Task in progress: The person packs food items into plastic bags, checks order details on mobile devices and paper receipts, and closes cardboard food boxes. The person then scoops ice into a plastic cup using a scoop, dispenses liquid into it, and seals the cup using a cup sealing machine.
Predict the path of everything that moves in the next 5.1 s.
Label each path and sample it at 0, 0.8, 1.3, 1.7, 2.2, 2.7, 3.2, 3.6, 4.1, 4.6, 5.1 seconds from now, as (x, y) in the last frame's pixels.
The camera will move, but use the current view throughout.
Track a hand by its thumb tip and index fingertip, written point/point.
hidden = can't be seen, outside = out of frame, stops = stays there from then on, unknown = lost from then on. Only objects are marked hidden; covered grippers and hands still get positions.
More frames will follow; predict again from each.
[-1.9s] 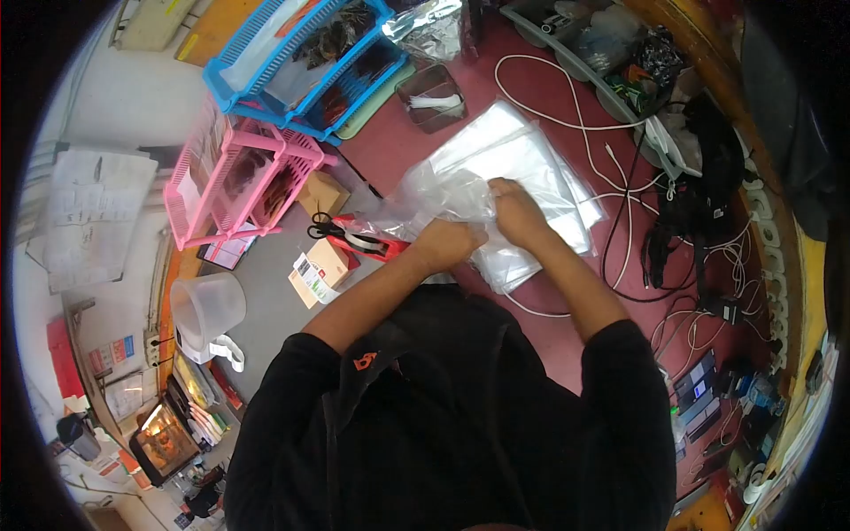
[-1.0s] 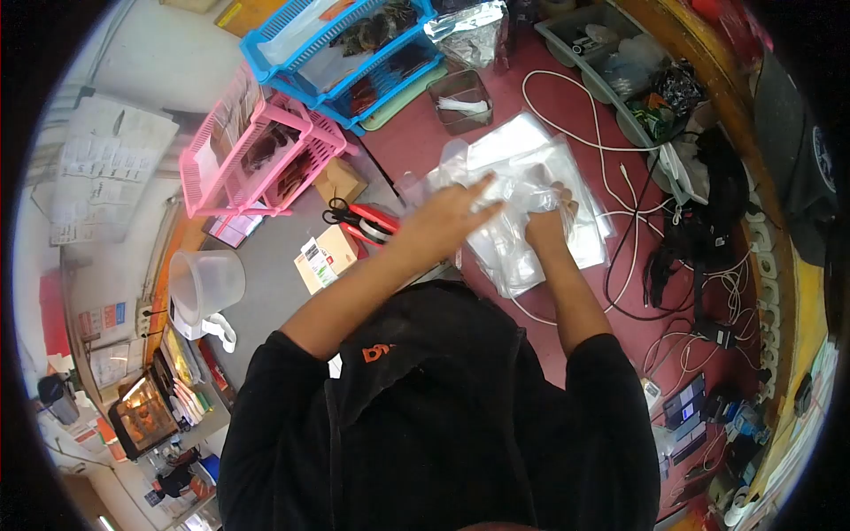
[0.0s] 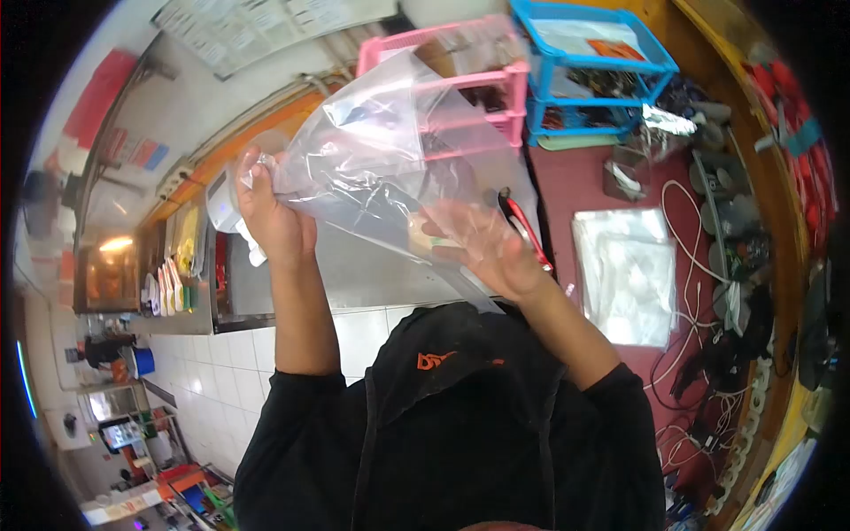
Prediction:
clear plastic bag: (392, 166) (285, 276) (277, 270) (275, 253) (320, 251) (379, 235) (555, 292) (610, 285) (623, 325) (624, 327) (619, 282)
left hand: (253, 162)/(256, 144) (269, 271)/(270, 272) (272, 265)/(258, 273) (241, 240)/(234, 251) (289, 253)/(290, 247) (357, 261)/(366, 258) (468, 306)/(484, 289) (582, 252)/(575, 245) (595, 312)/(591, 291) (592, 313)/(583, 296) (585, 312)/(569, 293)
right hand: (492, 245)/(442, 207) (283, 281)/(293, 275) (280, 255)/(279, 254) (307, 268)/(317, 252) (356, 229)/(355, 208) (391, 257)/(394, 225) (592, 304)/(631, 272) (631, 377)/(634, 354) (738, 312)/(740, 313) (756, 313)/(759, 315) (614, 304)/(602, 299)

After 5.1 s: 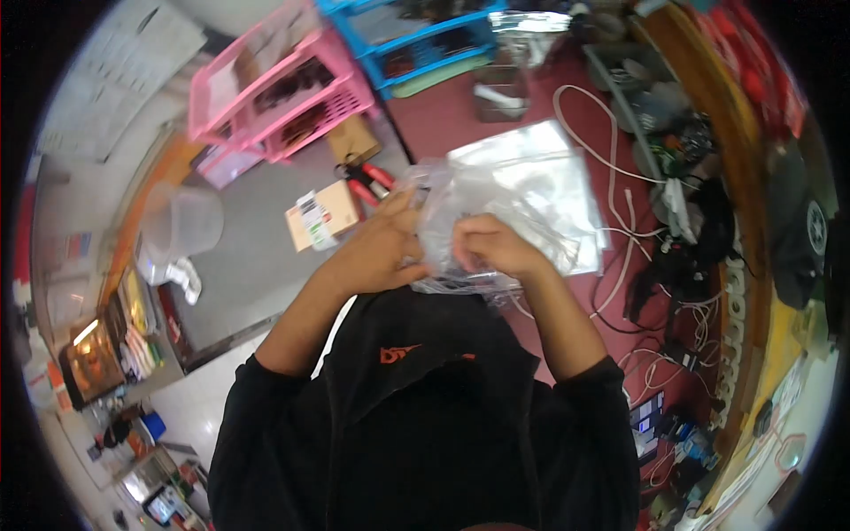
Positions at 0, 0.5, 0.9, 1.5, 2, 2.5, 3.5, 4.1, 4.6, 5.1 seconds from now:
clear plastic bag: (471, 226) (234, 261) (223, 276) (207, 283) (191, 293) (170, 295) (259, 268) (194, 291) (131, 276) (239, 221)
red and tan cardboard food box: (323, 216) (323, 216) (314, 216) (230, 276) (217, 276) (195, 286) (275, 268) (216, 285) (171, 282) (239, 245)
left hand: (429, 274)/(406, 257) (230, 299)/(221, 305) (215, 297)/(202, 290) (189, 304)/(198, 303) (149, 314)/(157, 309) (185, 293)/(175, 277) (253, 280)/(248, 256) (193, 286)/(206, 258) (146, 277)/(153, 250) (228, 329)/(213, 317)
right hand: (471, 253)/(458, 249) (284, 217)/(273, 198) (304, 236)/(272, 200) (224, 286)/(199, 267) (239, 268)/(241, 255) (173, 289)/(167, 284) (249, 264)/(240, 250) (180, 279)/(190, 266) (129, 277)/(129, 250) (222, 235)/(220, 220)

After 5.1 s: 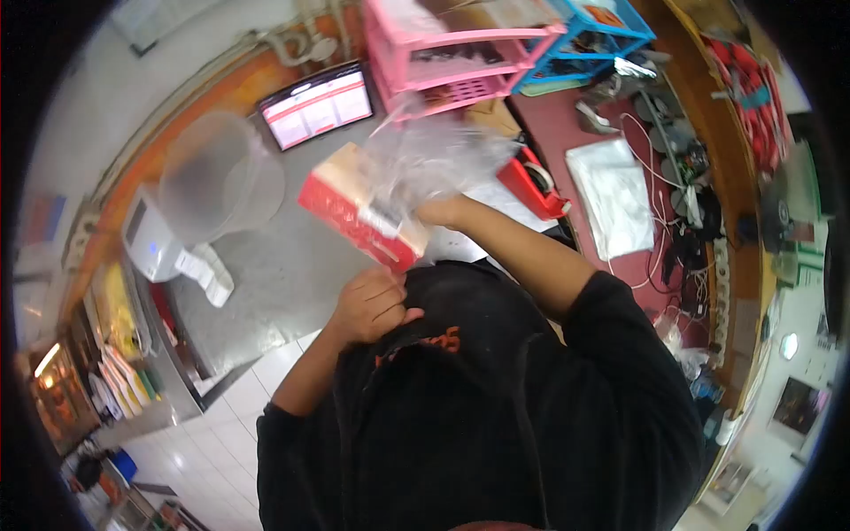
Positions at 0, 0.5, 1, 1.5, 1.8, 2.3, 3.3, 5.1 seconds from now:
clear plastic bag: (418, 170) (508, 198) (438, 201) (437, 194) (436, 198) (434, 203) (476, 228) (271, 369)
red and tan cardboard food box: (364, 210) (524, 234) (464, 210) (465, 210) (467, 207) (469, 208) (461, 202) (410, 265)
thin white cable tie: hidden hidden hidden (615, 109) (612, 115) (634, 102) hidden hidden
left hand: (412, 313)/(396, 296) (503, 205)/(494, 191) (445, 206)/(439, 208) (445, 200)/(436, 201) (448, 201)/(436, 203) (450, 207)/(442, 211) (459, 224)/(459, 214) (345, 280)/(336, 287)
right hand: (384, 184)/(366, 166) (520, 209)/(514, 188) (600, 111)/(599, 107) (619, 110)/(620, 99) (614, 112)/(613, 110) (640, 100)/(639, 99) (459, 216)/(453, 209) (453, 331)/(457, 320)

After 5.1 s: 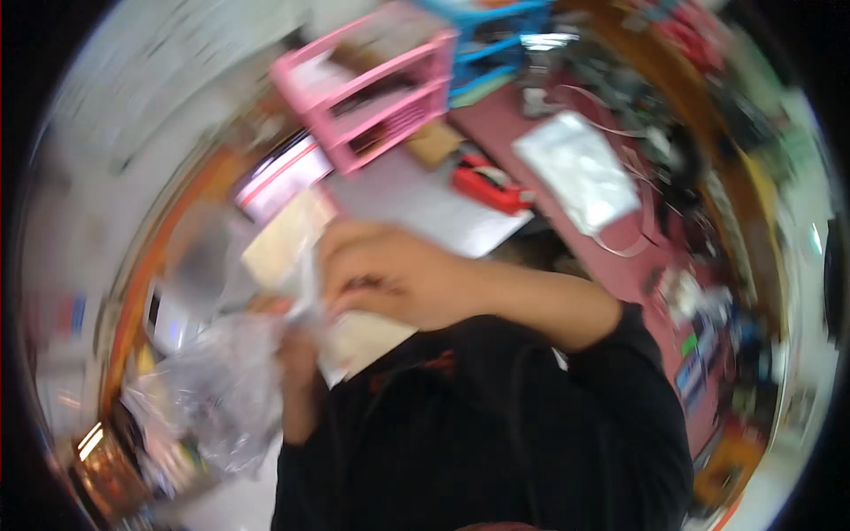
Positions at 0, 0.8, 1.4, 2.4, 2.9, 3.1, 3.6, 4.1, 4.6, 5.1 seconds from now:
clear plastic bag: (232, 372) (601, 292) (685, 360) hidden hidden hidden hidden hidden hidden hidden
red and tan cardboard food box: (325, 279) (604, 341) (665, 395) hidden hidden hidden hidden hidden hidden hidden
left hand: (303, 309)/(285, 312) (556, 288)/(554, 280) (677, 366)/(674, 364) outside outside outside outside outside outside outside
right hand: (337, 314)/(339, 305) (554, 354)/(555, 349) (629, 494)/(627, 493) (509, 512)/(500, 510) outside outside outside outside outside outside

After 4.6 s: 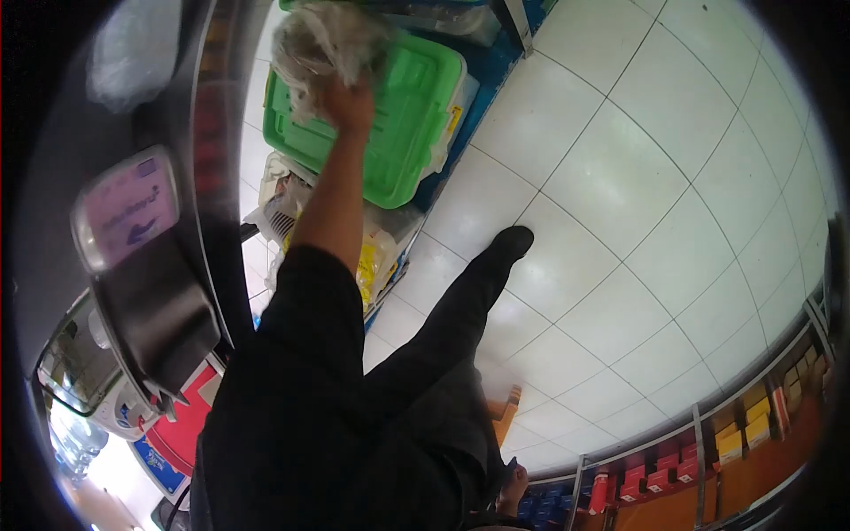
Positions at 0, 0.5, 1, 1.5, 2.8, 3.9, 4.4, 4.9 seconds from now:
clear plastic bag of green sachets: (328, 50) outside outside outside outside outside stops
left hand: (365, 74)/(349, 70) (479, 507)/(481, 519) outside outside outside outside stops
right hand: (512, 461)/(508, 462) (525, 497)/(520, 493) outside outside outside outside outside outside

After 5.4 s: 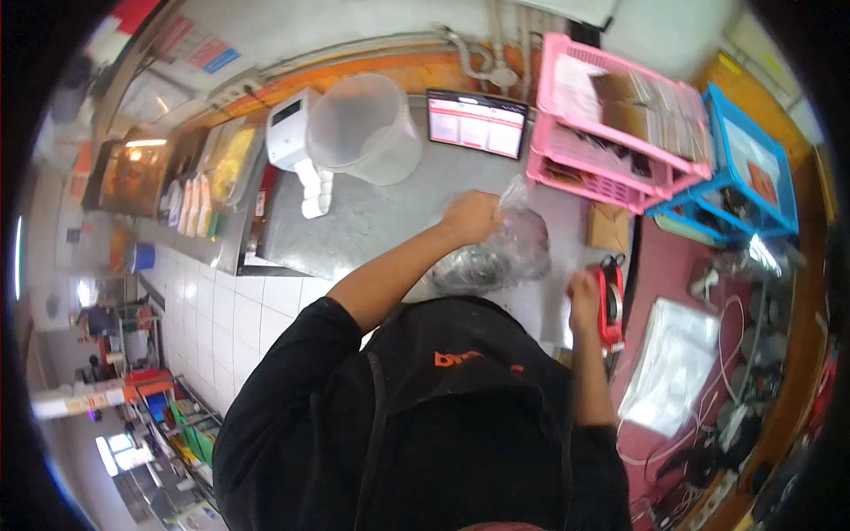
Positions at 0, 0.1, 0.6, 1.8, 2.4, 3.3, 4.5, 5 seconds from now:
clear plastic bag of green sachets: (494, 248) (486, 248) (399, 83) (329, 127) (267, 108) (256, 109) (565, 383) hidden
left hand: (497, 211)/(495, 207) (494, 201)/(492, 206) (320, 81)/(331, 69) (307, 133)/(308, 127) (215, 96)/(234, 89) (276, 86)/(284, 70) (512, 413)/(527, 389) (484, 305)/(473, 276)
right hand: (571, 271)/(568, 277) (544, 296)/(550, 290) (419, 105)/(423, 84) (328, 111)/(340, 102) (300, 37)/(307, 43) (198, 5)/(196, 24) (566, 402)/(564, 394) (609, 358)/(608, 358)

